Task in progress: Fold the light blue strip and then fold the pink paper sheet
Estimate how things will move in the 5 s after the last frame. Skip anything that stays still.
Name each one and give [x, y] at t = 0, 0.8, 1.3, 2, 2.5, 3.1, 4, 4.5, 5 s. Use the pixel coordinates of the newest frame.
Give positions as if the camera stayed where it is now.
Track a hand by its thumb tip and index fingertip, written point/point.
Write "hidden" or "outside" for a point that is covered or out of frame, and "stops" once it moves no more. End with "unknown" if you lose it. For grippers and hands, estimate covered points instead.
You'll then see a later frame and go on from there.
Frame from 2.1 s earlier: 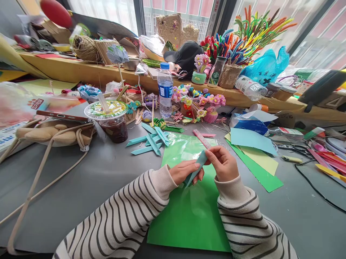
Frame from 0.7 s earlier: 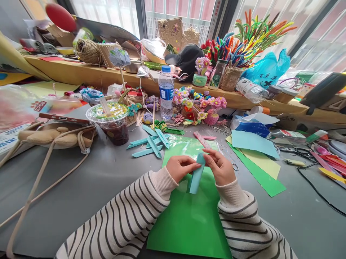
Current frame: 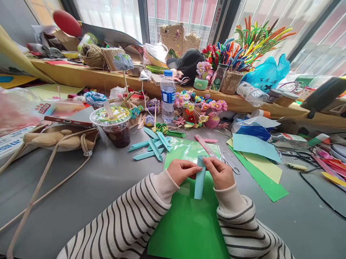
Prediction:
light blue paper strip: [200, 178] [196, 168] [195, 168] [194, 164] [194, 164] [193, 163] [193, 157] stops
left hand: [203, 170]/[202, 170] [197, 161]/[196, 161] [197, 160]/[195, 161] [194, 156]/[192, 158] [194, 156]/[192, 158] [193, 155]/[192, 156] [196, 159]/[192, 162] [199, 163]/[195, 165] [198, 162]/[194, 164]
right hand: [204, 160]/[202, 163] [197, 166]/[197, 172] [196, 167]/[197, 173] [195, 168]/[196, 175] [194, 170]/[199, 176] [197, 167]/[194, 174] [196, 167]/[197, 171] [203, 164]/[202, 170] [200, 165]/[201, 169]

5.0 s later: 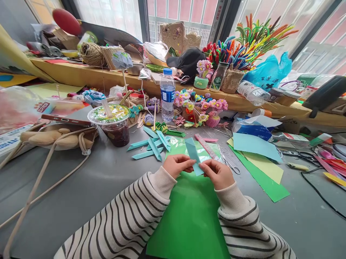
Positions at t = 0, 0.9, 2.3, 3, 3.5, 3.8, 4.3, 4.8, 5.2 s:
light blue paper strip: [194, 157] [200, 167] [197, 182] [197, 180] [200, 182] [200, 186] [200, 187] [196, 176] [197, 173]
left hand: [198, 162]/[193, 163] [203, 173]/[199, 175] [200, 164]/[197, 165] [199, 163]/[193, 165] [197, 161]/[193, 164] [199, 164]/[196, 165] [199, 162]/[193, 169] [192, 155]/[186, 165] [201, 164]/[194, 177]
right hand: [200, 164]/[200, 169] [204, 164]/[204, 164] [202, 163]/[201, 164] [201, 163]/[201, 167] [202, 164]/[200, 168] [199, 167]/[199, 172] stops

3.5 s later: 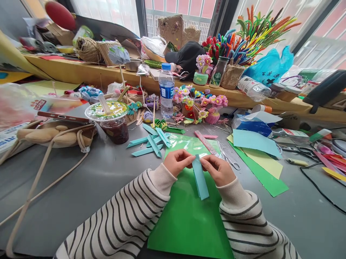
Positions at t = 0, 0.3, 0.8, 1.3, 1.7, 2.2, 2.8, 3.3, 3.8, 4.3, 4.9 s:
light blue paper strip: [200, 178] [199, 182] [200, 182] [195, 172] [197, 169] [189, 156] [192, 160] [198, 163] [202, 159] [198, 163] [196, 166]
left hand: [197, 158]/[192, 160] [198, 160]/[195, 162] [199, 158]/[193, 165] [191, 151]/[186, 162] [200, 160]/[194, 173] [191, 149]/[189, 163] [196, 156]/[193, 162] [198, 162]/[196, 162] [195, 157]/[193, 158] [195, 158]/[194, 158] [197, 162]/[198, 164]
right hand: [201, 160]/[200, 164] [199, 163]/[199, 168] [195, 164]/[198, 169] [196, 165]/[198, 171] [199, 163]/[200, 170] [202, 162]/[203, 168] [197, 165]/[198, 169] [205, 161]/[203, 161] [217, 157]/[215, 156] [207, 162]/[205, 163] [201, 163]/[197, 165]

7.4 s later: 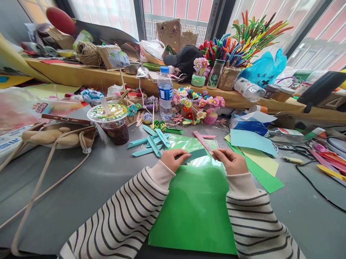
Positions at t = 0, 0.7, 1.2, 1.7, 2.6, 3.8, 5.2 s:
light blue paper strip: [196, 155] [194, 160] [197, 167] [196, 172] [195, 175] [192, 176] [192, 182]
left hand: [191, 156]/[190, 158] [199, 166]/[198, 155] [199, 162]/[203, 159] [197, 162]/[197, 160] [193, 155]/[185, 165] [193, 156]/[186, 164] [198, 164]/[191, 169]
right hand: [216, 150]/[213, 152] [201, 159]/[204, 163] [205, 156]/[205, 158] [202, 157]/[202, 155] [199, 164]/[194, 158] [200, 166]/[193, 160] [200, 165]/[202, 169]

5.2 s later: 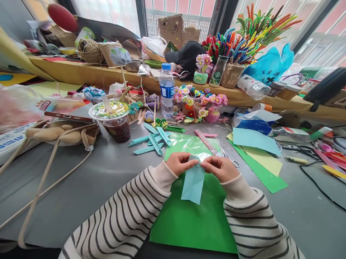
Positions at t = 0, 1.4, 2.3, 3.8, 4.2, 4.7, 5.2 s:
light blue paper strip: [194, 181] [194, 185] [188, 177] [202, 153] [201, 153] [205, 140] [200, 144]
left hand: [200, 163]/[192, 168] [202, 170]/[193, 171] [199, 160]/[195, 161] [186, 141]/[189, 144] [198, 159]/[193, 148] [195, 153]/[191, 146] [195, 153]/[191, 155]
right hand: [201, 164]/[203, 168] [199, 159]/[203, 169] [199, 164]/[199, 166] [214, 151]/[213, 153] [215, 152]/[214, 152] [213, 152]/[214, 156] [200, 158]/[208, 153]

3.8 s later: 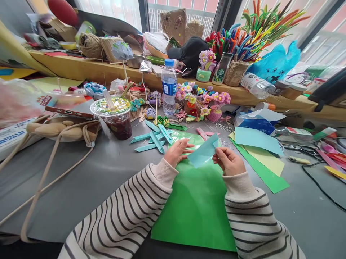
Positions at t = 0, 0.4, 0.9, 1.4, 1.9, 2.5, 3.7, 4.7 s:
light blue paper strip: [204, 151] [203, 151] [207, 139] [202, 142] [205, 146] [198, 143] [197, 143] [195, 143]
left hand: [188, 139]/[191, 142] [200, 157]/[194, 146] [197, 151]/[193, 144] [197, 151]/[193, 153] [201, 158]/[195, 154] [196, 152]/[188, 147] [198, 159]/[190, 146] [201, 162]/[192, 149]
right hand: [216, 149]/[215, 151] [217, 150]/[216, 150] [215, 150]/[216, 155] [202, 156]/[210, 152] [202, 157]/[201, 156] [206, 160]/[199, 157] [201, 154]/[201, 155] [200, 155]/[206, 142]

